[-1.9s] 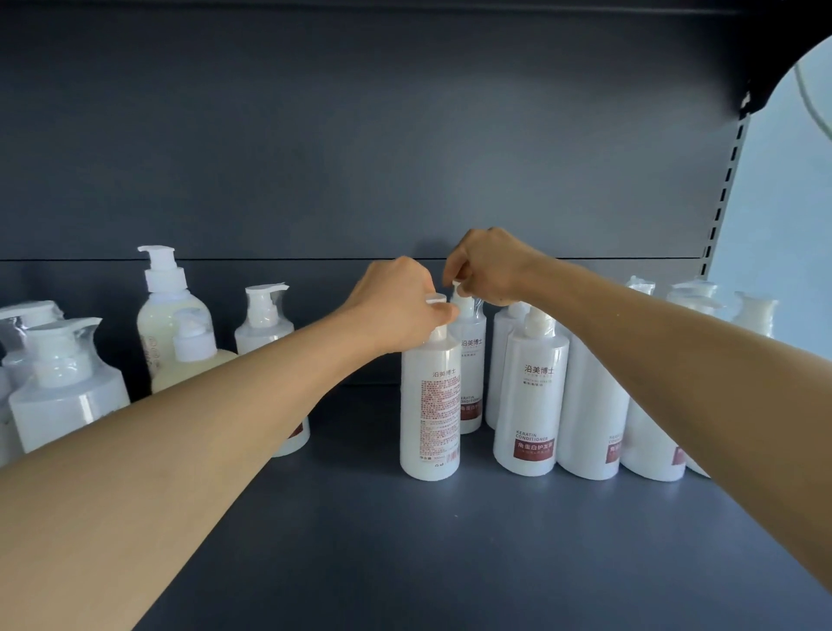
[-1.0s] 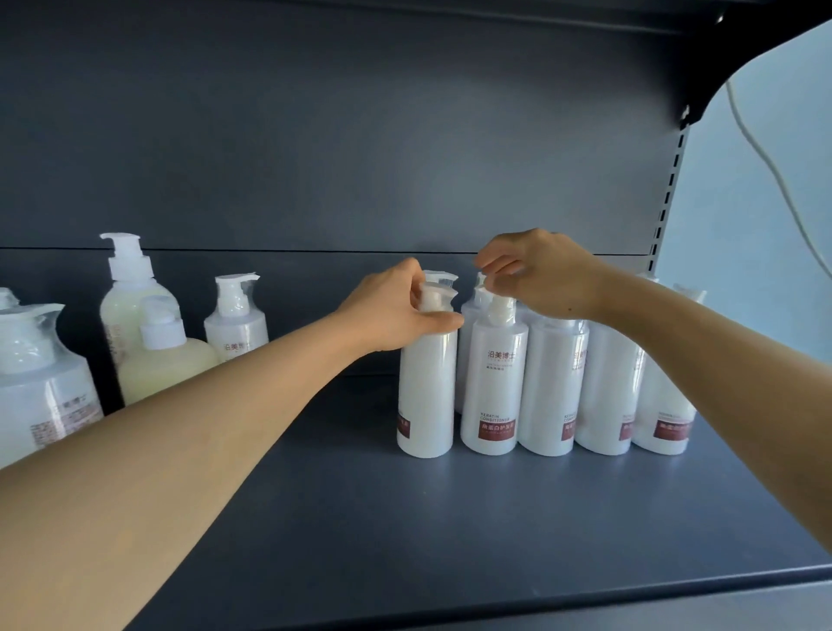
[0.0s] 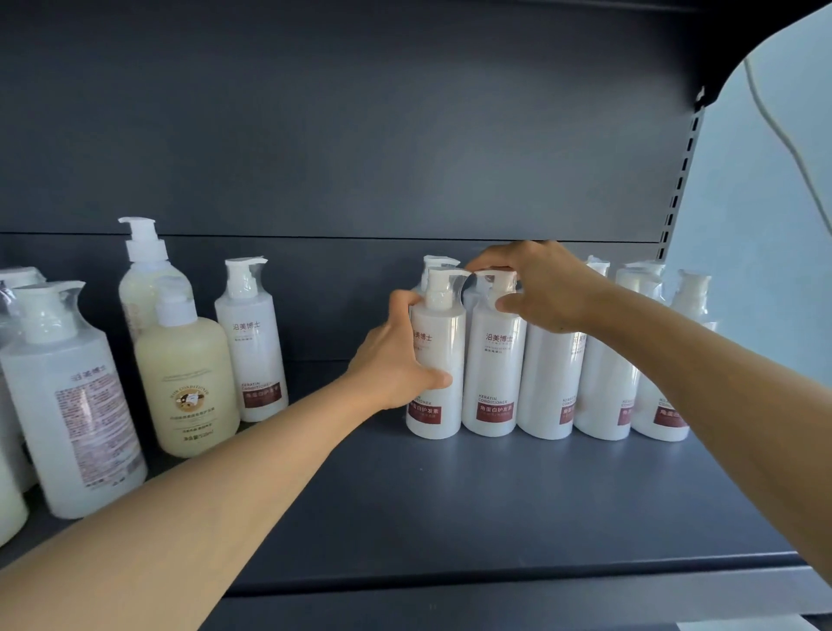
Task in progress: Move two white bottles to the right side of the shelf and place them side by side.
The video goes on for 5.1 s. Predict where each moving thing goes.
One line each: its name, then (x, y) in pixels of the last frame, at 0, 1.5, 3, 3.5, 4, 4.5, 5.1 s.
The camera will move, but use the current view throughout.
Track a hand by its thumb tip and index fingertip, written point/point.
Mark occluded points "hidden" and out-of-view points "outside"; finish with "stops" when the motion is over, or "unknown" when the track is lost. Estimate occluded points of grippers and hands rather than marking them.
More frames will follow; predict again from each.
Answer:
white pump bottle with red label: (73, 410) (73, 410) (258, 437) (285, 429) (322, 429) (334, 424) (490, 407)
white pump bottle with red label: (252, 347) (252, 347) (399, 416) (413, 409) (440, 419) (440, 420) (610, 411)
left hand: (447, 375)/(426, 304) (196, 306)/(196, 250) (315, 288)/(307, 263) (302, 473)/(306, 384) (354, 496)/(309, 414) (359, 502)/(349, 416) (516, 475)/(483, 398)
right hand: (496, 299)/(463, 266) (281, 279)/(265, 224) (408, 296)/(401, 281) (369, 477)/(437, 405) (416, 487)/(457, 438) (407, 484)/(456, 434) (566, 466)/(630, 431)

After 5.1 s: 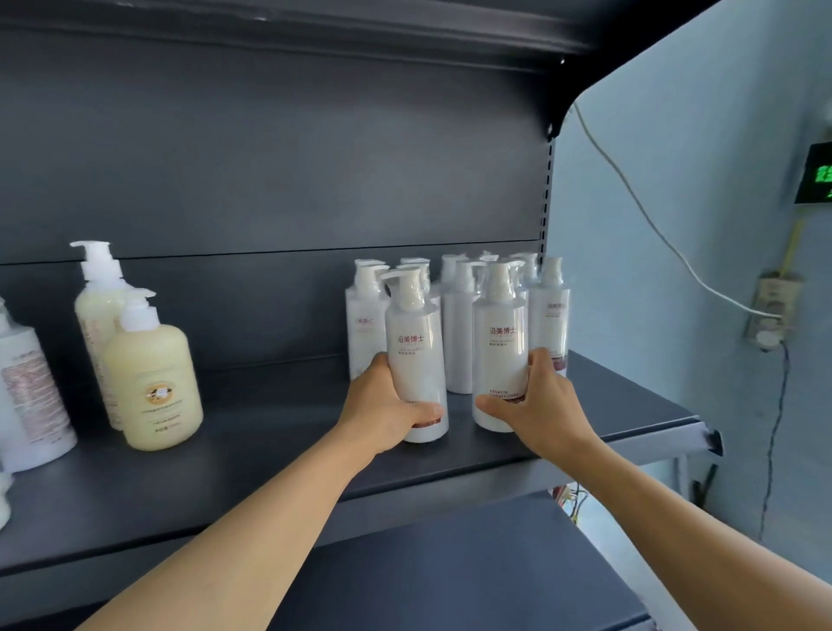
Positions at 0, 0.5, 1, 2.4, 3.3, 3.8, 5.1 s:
white pump bottle with red label: (416, 360) (521, 350) (525, 344) stops
white pump bottle with red label: (501, 354) (580, 340) stops
tall cream pump bottle: outside outside outside outside outside outside (28, 380)
left hand: (441, 410)/(413, 361) (548, 389)/(506, 352) (550, 397)/(512, 361) (448, 397)/(417, 368) outside outside outside
right hand: (475, 398)/(516, 367) (562, 379)/(597, 348) (569, 391)/(588, 352) (494, 402)/(492, 367) outside/(10, 431) outside outside

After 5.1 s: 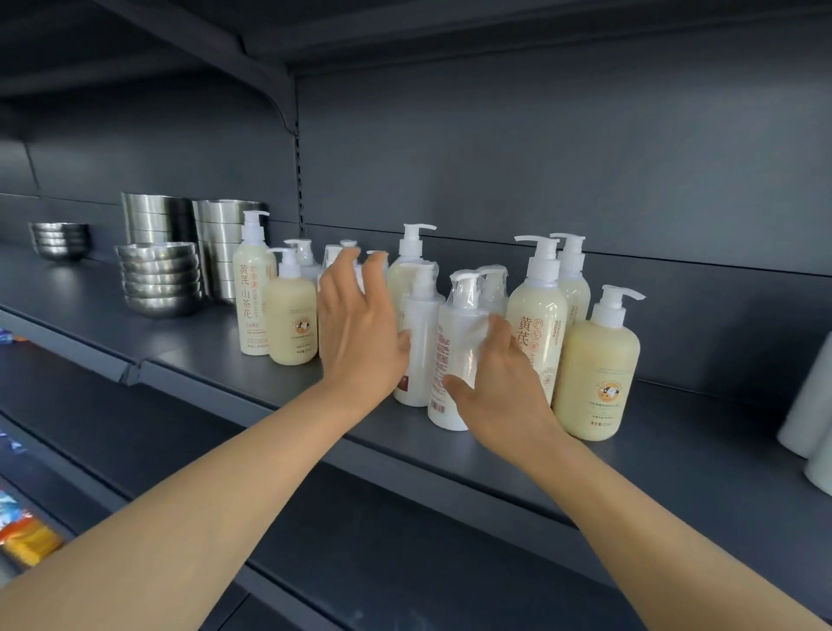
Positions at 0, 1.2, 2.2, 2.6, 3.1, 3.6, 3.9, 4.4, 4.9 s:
white pump bottle with red label: (419, 343) (472, 370) (772, 447) (760, 442) (757, 442) (767, 438) (765, 439) outside outside
white pump bottle with red label: (456, 359) (584, 406) outside outside outside outside outside outside outside
left hand: (400, 332)/(377, 256) (505, 261)/(503, 269) (826, 351)/(778, 320) (774, 494)/(742, 411) (783, 496)/(738, 413) (803, 497)/(729, 411) (786, 526)/(735, 424) outside/(802, 449) outside
right hand: (446, 372)/(480, 318) (547, 412)/(599, 361) outside outside outside outside outside outside outside

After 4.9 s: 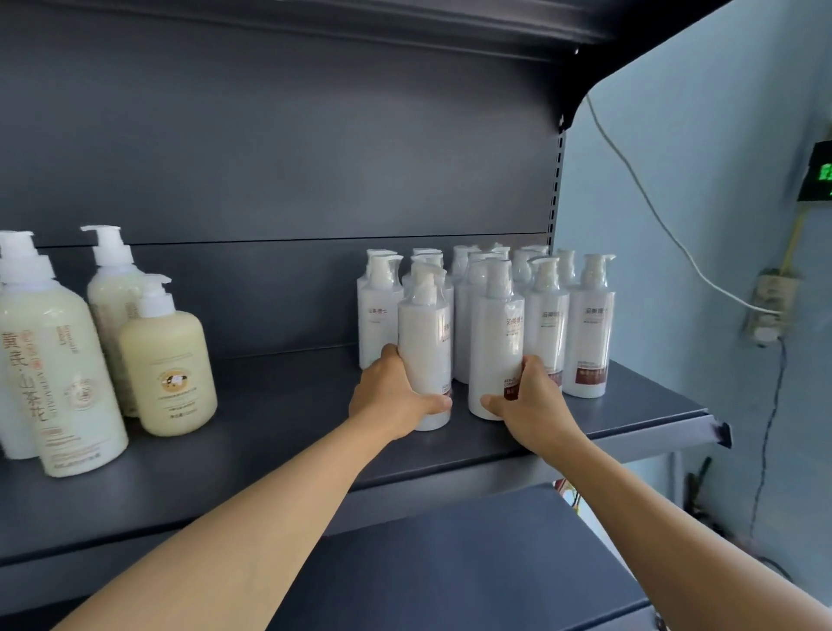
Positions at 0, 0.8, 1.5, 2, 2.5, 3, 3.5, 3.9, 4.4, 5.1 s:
white pump bottle with red label: (425, 354) (446, 346) (449, 342) (449, 341) (451, 341) (450, 340) (453, 339) (448, 343) (448, 343) hidden
left hand: (453, 401)/(411, 360) (449, 404)/(419, 359) (447, 394)/(422, 362) (465, 385)/(421, 358) (467, 381)/(426, 353) (460, 377)/(425, 345) (455, 378)/(424, 347) (351, 388)/(321, 358) (13, 464)/outside outside
right hand: (481, 393)/(505, 369) (497, 374)/(526, 367) (492, 376)/(521, 359) (492, 369)/(516, 352) (514, 310)/(530, 280) (492, 325)/(480, 254) (493, 323)/(486, 240) (425, 315)/(412, 257) (123, 409)/(115, 348) outside

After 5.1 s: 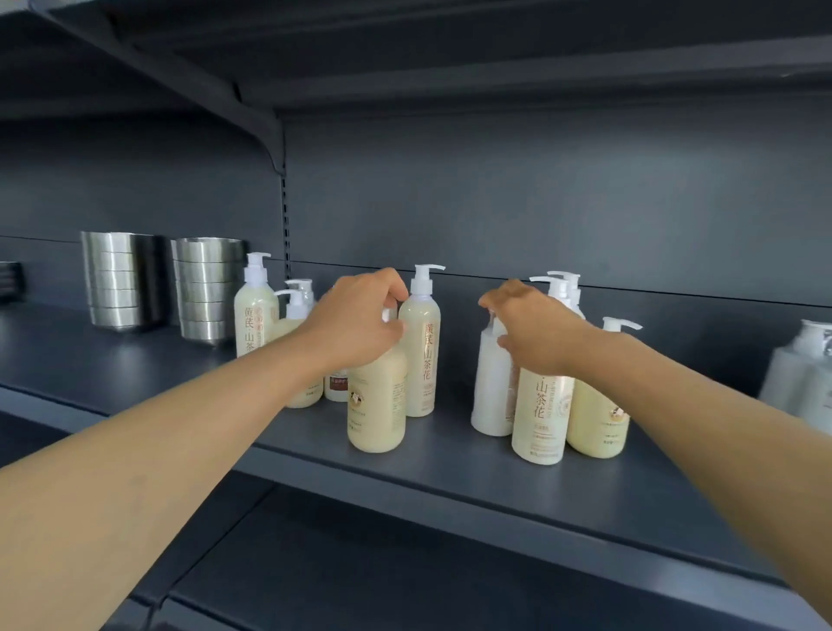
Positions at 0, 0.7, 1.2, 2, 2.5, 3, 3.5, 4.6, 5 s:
white pump bottle with red label: (337, 377) (341, 343) (340, 347) (323, 368) (337, 370) (325, 376) (322, 377) (670, 448) outside
white pump bottle with red label: (494, 377) (481, 381) (445, 388) (457, 390) (474, 396) (465, 401) (464, 399) outside outside
left hand: (400, 321)/(406, 295) (331, 294)/(349, 278) (337, 291)/(359, 290) (335, 296)/(347, 307) (345, 391)/(342, 340) (330, 407)/(330, 355) (336, 420)/(316, 382) (695, 526)/(655, 449) outside/(831, 470)
right hand: (507, 335)/(487, 307) (487, 311)/(480, 318) (441, 310)/(439, 320) (420, 388)/(477, 365) (440, 418)/(470, 384) (432, 442)/(459, 409) (418, 442)/(462, 416) (828, 582)/outside outside

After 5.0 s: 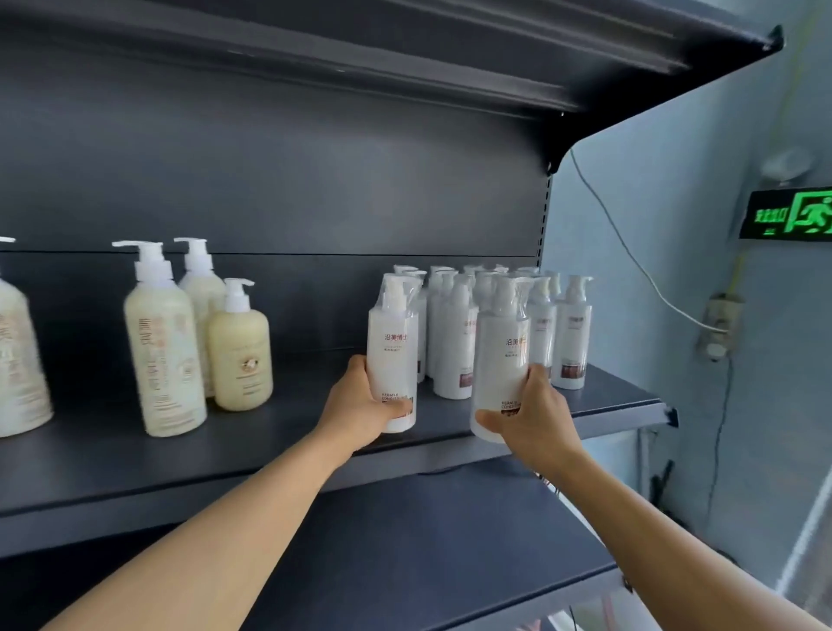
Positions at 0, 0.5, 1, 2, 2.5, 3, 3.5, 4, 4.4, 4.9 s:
white pump bottle with red label: (393, 360) (414, 350) (413, 345) (420, 343) stops
white pump bottle with red label: (501, 367) (526, 361) (537, 359) (586, 351) (581, 350) (579, 349) (578, 348) (592, 343) (592, 343) hidden
left hand: (411, 404)/(384, 365) (433, 385)/(406, 354) (432, 380)/(399, 344) (586, 397)/(567, 363) (585, 394)/(568, 361) (583, 390)/(565, 360) (581, 391)/(563, 362) (534, 384)/(518, 368) (370, 432)/(354, 410) outside
right hand: (476, 410)/(512, 381) (507, 400)/(533, 374) (519, 396)/(545, 371) (589, 397)/(591, 362) (588, 396)/(581, 363) (586, 396)/(578, 361) (594, 392)/(582, 365) (583, 397)/(574, 367) (449, 442)/(430, 392) (59, 574)/(85, 468)

